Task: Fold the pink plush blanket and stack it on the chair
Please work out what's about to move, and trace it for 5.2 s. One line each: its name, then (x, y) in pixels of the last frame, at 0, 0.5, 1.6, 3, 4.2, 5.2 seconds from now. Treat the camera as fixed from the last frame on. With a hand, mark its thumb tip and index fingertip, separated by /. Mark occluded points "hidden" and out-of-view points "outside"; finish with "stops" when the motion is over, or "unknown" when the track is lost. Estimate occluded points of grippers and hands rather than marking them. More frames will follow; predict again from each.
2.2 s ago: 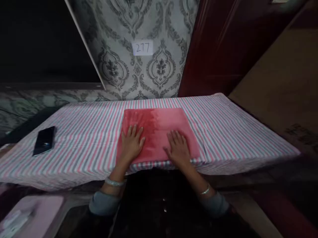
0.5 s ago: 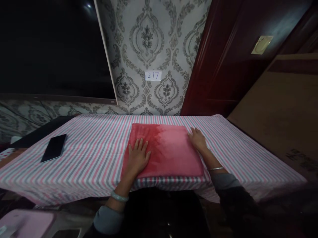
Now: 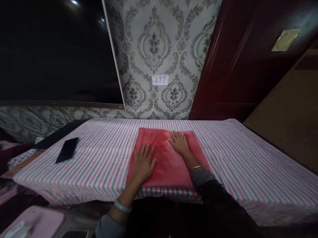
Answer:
left hand: (154, 159)/(153, 149) (170, 142)/(169, 135) (179, 167)/(175, 153) (154, 165)/(152, 153) (157, 143)/(155, 137) (156, 143)/(155, 136)
right hand: (169, 140)/(170, 134) (173, 139)/(170, 134) (173, 140)/(171, 134) (189, 165)/(189, 155) (194, 143)/(194, 138) (190, 136)/(190, 134)

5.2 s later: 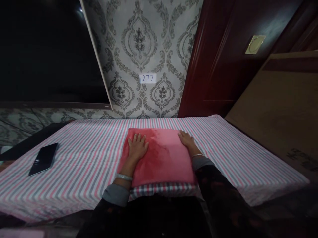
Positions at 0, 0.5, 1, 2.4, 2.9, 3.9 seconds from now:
left hand: (146, 143)/(145, 136) (147, 143)/(145, 136) (153, 140)/(148, 132) (161, 159)/(158, 149) (132, 161)/(130, 150) (130, 187)/(130, 165)
right hand: (179, 133)/(179, 131) (166, 142)/(166, 134) (164, 134)/(165, 128) (164, 139)/(164, 133) (165, 139)/(164, 134) (195, 179)/(197, 161)

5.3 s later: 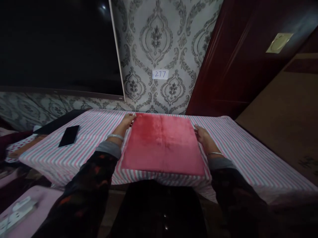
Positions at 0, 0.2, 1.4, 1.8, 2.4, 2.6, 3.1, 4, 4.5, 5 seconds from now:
left hand: (142, 116)/(138, 116) (144, 130)/(140, 125) (142, 130)/(137, 132) (144, 127)/(140, 129) (143, 126)/(138, 123) (156, 136)/(153, 125) (160, 145)/(157, 135) (155, 137)/(158, 130) (148, 128)/(147, 124) (153, 128)/(151, 124)
right hand: (190, 124)/(188, 128) (188, 134)/(186, 134) (188, 139)/(187, 140) (185, 134)/(185, 138) (189, 135)/(191, 132) (179, 137)/(182, 128) (172, 144)/(173, 137) (143, 160)/(138, 149) (145, 159)/(140, 149) (159, 130)/(153, 128)

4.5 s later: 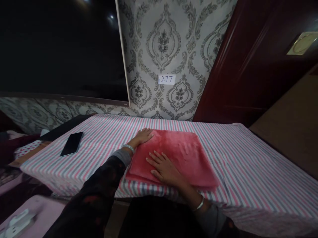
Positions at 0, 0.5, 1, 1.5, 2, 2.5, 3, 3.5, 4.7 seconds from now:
left hand: (153, 135)/(153, 130) (159, 136)/(157, 130) (159, 141)/(156, 134) (159, 139)/(156, 132) (166, 160)/(167, 149) (151, 160)/(149, 148) (172, 152)/(173, 144) (165, 139)/(165, 132) (148, 159)/(148, 147)
right hand: (150, 171)/(146, 159) (166, 139)/(160, 136) (171, 139)/(170, 134) (195, 140)/(198, 135) (171, 159)/(171, 148) (199, 164)/(199, 154) (164, 171)/(160, 159) stops

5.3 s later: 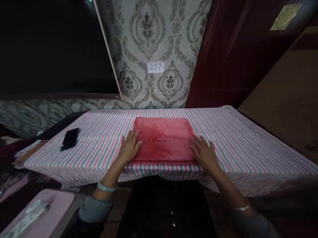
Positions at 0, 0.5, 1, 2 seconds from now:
left hand: (140, 142)/(138, 131) (149, 130)/(146, 123) (149, 130)/(146, 123) (154, 163)/(155, 149)
right hand: (191, 146)/(189, 139) (171, 123)/(171, 120) (184, 122)/(186, 119) (195, 151)/(196, 142)

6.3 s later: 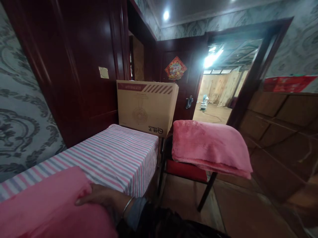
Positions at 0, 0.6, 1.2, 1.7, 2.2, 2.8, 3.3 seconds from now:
folded pink plush blanket: (52, 206) outside outside outside outside outside outside
right hand: (71, 209)/(71, 199) (73, 217)/(71, 204) (82, 193)/(84, 185) (88, 233)/(76, 224) (83, 229)/(71, 234) outside outside

